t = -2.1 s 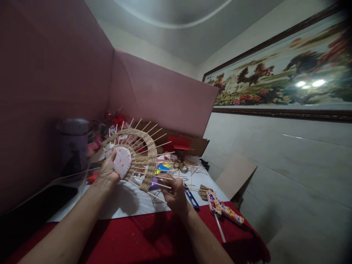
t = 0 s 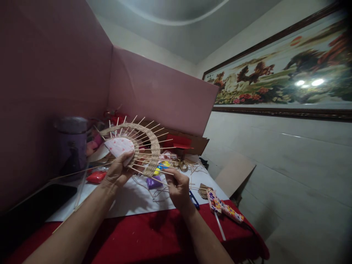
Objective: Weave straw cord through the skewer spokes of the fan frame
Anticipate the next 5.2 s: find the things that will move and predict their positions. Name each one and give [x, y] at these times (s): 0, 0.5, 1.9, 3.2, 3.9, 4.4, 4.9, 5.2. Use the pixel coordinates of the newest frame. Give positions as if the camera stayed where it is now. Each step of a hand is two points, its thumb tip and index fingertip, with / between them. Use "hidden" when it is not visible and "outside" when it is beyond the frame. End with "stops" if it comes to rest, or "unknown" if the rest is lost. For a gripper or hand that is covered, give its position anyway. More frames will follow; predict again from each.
woven fan frame with skewer spokes: [134, 147] [130, 145] stops
thin straw cord: [164, 173] [166, 174] [158, 180] [158, 179] [149, 185] [162, 174] [164, 173] [167, 170]
right hand: [167, 176]/[162, 172] [170, 176]/[166, 176] [160, 184]/[156, 182] [159, 182]/[151, 184] [150, 190]/[149, 196] [164, 175]/[162, 176] [166, 173]/[165, 175] [169, 171]/[169, 173]

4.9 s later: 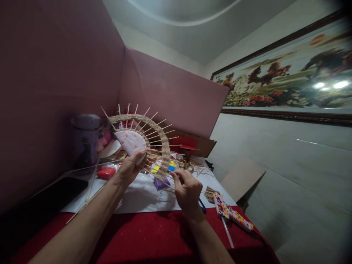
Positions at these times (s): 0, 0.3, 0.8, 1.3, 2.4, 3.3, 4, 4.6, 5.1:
woven fan frame with skewer spokes: [141, 142] [140, 141] [137, 141] [146, 147] [154, 157] [153, 156] [153, 156] [152, 155] [153, 158]
thin straw cord: [172, 172] [174, 170] [177, 171] [173, 177] [175, 183] [173, 182] [185, 176] [187, 178] [179, 170]
left hand: [146, 153]/[147, 150] [144, 152]/[144, 149] [141, 150]/[142, 147] [149, 155]/[150, 152] [170, 175]/[169, 174] [168, 178]/[168, 174] [168, 178]/[168, 175] [168, 177]/[167, 174] [171, 182]/[171, 177]
right hand: [173, 173]/[173, 175] [176, 171]/[177, 173] [181, 171]/[180, 174] [174, 175]/[170, 175] [171, 177]/[168, 178] [174, 179]/[169, 178] [189, 176]/[187, 183] [193, 178]/[192, 183] [181, 168]/[183, 172]

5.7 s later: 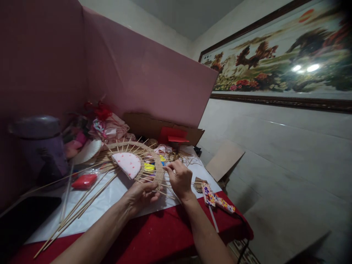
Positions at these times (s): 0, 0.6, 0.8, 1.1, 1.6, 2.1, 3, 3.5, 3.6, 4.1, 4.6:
woven fan frame with skewer spokes: [139, 161] [139, 162] [139, 161] [138, 161] [139, 161] [139, 161] [137, 158] [133, 156] [134, 156] [141, 160] [138, 158]
thin straw cord: [166, 169] [167, 168] [167, 169] [169, 169] [169, 169] [169, 168] [173, 170] [176, 168] [175, 168] [170, 173] [170, 186]
left hand: [160, 184]/[159, 179] [160, 184]/[159, 179] [159, 184]/[159, 175] [155, 178]/[157, 173] [156, 181]/[157, 173] [154, 184]/[157, 173] [157, 176]/[158, 167] [153, 174]/[155, 165] [154, 174]/[156, 167] [159, 178]/[163, 172] [157, 175]/[160, 169]
right hand: [165, 166]/[168, 170] [168, 167]/[169, 170] [170, 167]/[172, 171] [171, 167]/[173, 171] [171, 167]/[173, 171] [171, 167]/[173, 171] [174, 168]/[176, 171] [181, 168]/[178, 171] [178, 168]/[175, 171] [168, 168]/[164, 171] [172, 190]/[167, 187]

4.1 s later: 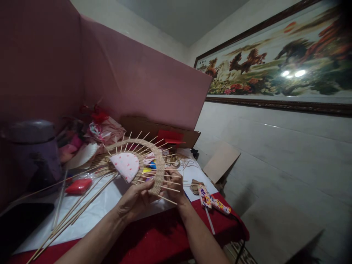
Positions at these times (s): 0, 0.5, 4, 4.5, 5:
woven fan frame with skewer spokes: [137, 163] [134, 161] [139, 207] [140, 208] [145, 206]
thin straw cord: [167, 176] [167, 189] hidden [120, 167] hidden
right hand: [165, 171]/[161, 173] [169, 193]/[164, 189] [148, 176]/[148, 178] [148, 176]/[148, 178] [153, 173]/[151, 174]

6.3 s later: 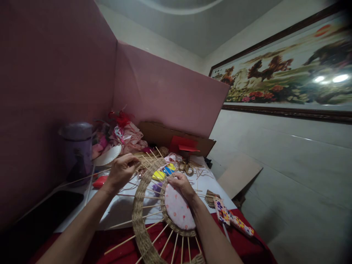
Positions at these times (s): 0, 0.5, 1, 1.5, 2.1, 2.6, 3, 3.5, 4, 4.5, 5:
woven fan frame with skewer spokes: [161, 209] [161, 207] [162, 206] [163, 208] [164, 207] [163, 206] [163, 206] [164, 205] [166, 203] stops
thin straw cord: [139, 164] [142, 168] [140, 165] [135, 157] [136, 164] [142, 167] [143, 167] [146, 170] [145, 170] [141, 164] [139, 163]
left hand: [140, 162]/[140, 165] [144, 166]/[143, 170] [142, 164]/[141, 167] [135, 155]/[136, 164] [129, 151]/[142, 171] [145, 167]/[144, 170] [143, 168]/[143, 170] [145, 169]/[146, 173] [144, 169]/[147, 170] [138, 155]/[145, 167] [133, 155]/[140, 164]
right hand: [168, 179]/[170, 181] [169, 178]/[170, 181] [170, 175]/[168, 178] [171, 177]/[172, 180] [172, 176]/[171, 177] [172, 174]/[171, 176] [172, 174]/[170, 175] [173, 172]/[175, 175] [176, 171]/[179, 175] stops

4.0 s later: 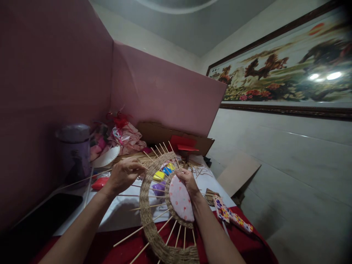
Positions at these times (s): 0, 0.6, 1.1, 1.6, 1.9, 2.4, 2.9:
thin straw cord: [144, 170] [140, 165] [138, 163] [136, 164] [138, 164] [141, 165] [142, 167]
left hand: [144, 169]/[146, 171] [136, 156]/[144, 167] [132, 155]/[140, 164] [136, 157]/[143, 171] [136, 156]/[144, 170] [144, 164]/[144, 169] [142, 167]/[142, 170]

